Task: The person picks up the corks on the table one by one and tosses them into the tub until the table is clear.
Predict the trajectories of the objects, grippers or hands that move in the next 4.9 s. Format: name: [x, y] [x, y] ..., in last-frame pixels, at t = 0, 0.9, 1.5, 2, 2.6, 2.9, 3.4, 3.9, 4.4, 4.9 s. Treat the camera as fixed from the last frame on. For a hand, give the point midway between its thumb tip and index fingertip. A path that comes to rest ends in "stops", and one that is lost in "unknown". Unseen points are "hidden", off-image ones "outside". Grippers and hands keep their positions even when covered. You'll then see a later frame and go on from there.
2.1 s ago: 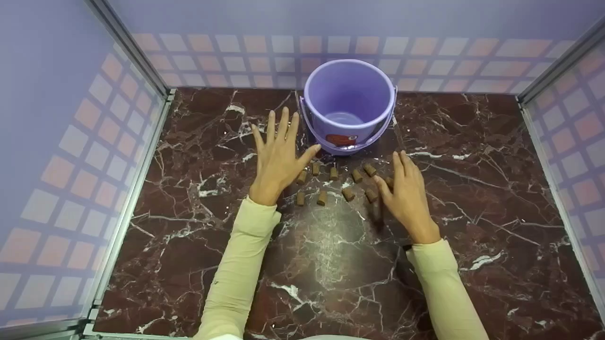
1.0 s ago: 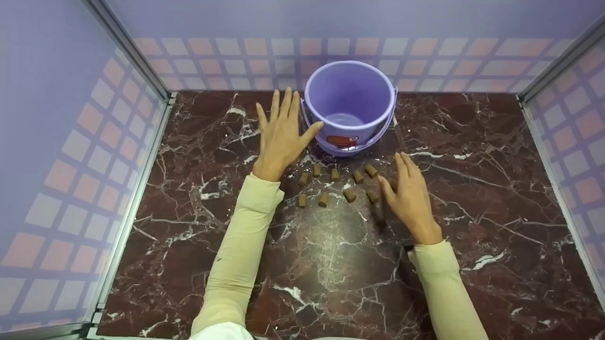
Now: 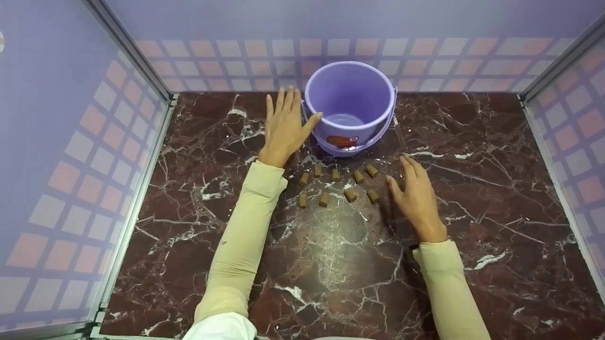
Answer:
right hand: [391, 163] [393, 170] [396, 170] [393, 175] [392, 181] [391, 180] stops

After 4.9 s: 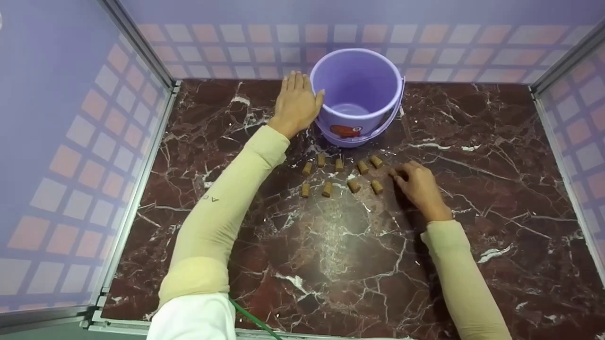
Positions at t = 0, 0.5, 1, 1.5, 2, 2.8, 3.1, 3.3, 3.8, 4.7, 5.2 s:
small brown cork: [393, 172] [393, 171] [393, 171] [394, 169] [397, 161] [400, 150] [401, 145] [402, 141] [402, 135] [399, 121] [398, 113]
right hand: [392, 169] [392, 169] [393, 169] [393, 167] [398, 159] [400, 149] [400, 144] [402, 140] [402, 133] [399, 119] [397, 112]

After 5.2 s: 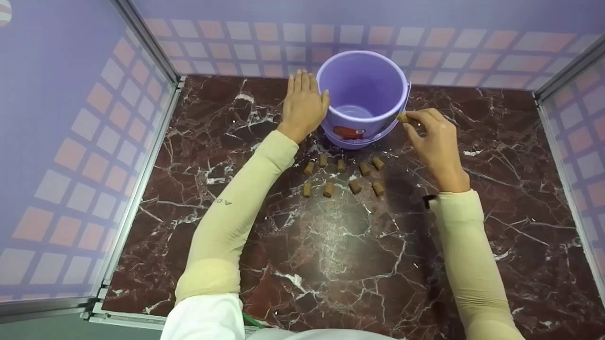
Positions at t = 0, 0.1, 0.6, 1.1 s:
small brown cork: [403, 117] [403, 116] [398, 108] [391, 103]
right hand: [402, 116] [401, 113] [397, 106] [389, 101]

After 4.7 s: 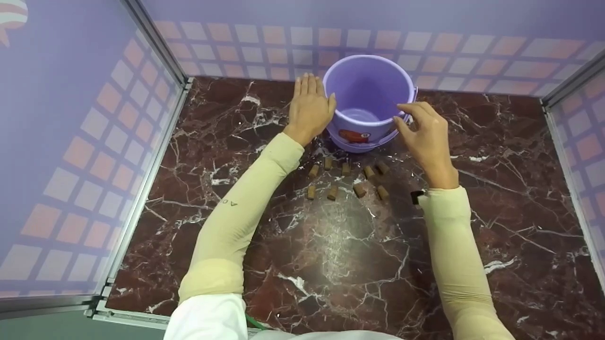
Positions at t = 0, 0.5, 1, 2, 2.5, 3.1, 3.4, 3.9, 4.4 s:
right hand: [393, 109] [397, 119] [396, 132] [393, 154] [392, 163] [387, 174] [383, 176] [379, 180] [378, 182]

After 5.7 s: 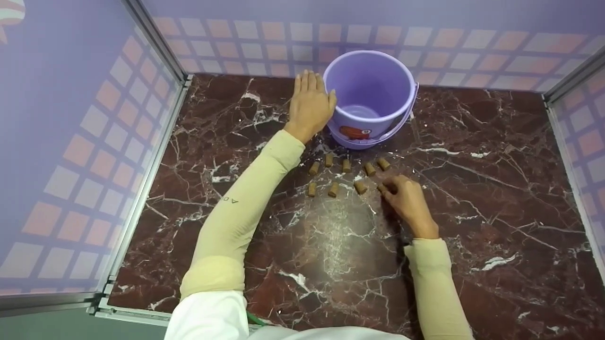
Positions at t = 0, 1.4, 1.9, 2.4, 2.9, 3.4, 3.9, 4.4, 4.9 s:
small brown cork: [383, 188] [385, 177] [387, 172] [388, 167] [390, 159] [392, 152] [393, 145] [394, 137] [394, 128]
right hand: [379, 183] [384, 175] [388, 170] [389, 165] [392, 158] [394, 150] [395, 142] [394, 134] [395, 127]

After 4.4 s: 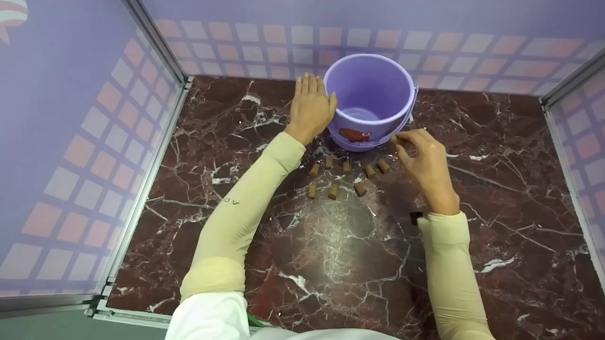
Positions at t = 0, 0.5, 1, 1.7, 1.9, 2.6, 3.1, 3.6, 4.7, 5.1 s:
small brown cork: [394, 140] [393, 131] [394, 124] [391, 114] [389, 111] [384, 104] [381, 103] [378, 102] hidden hidden
right hand: [394, 137] [395, 129] [394, 122] [390, 111] [389, 108] [384, 103] stops

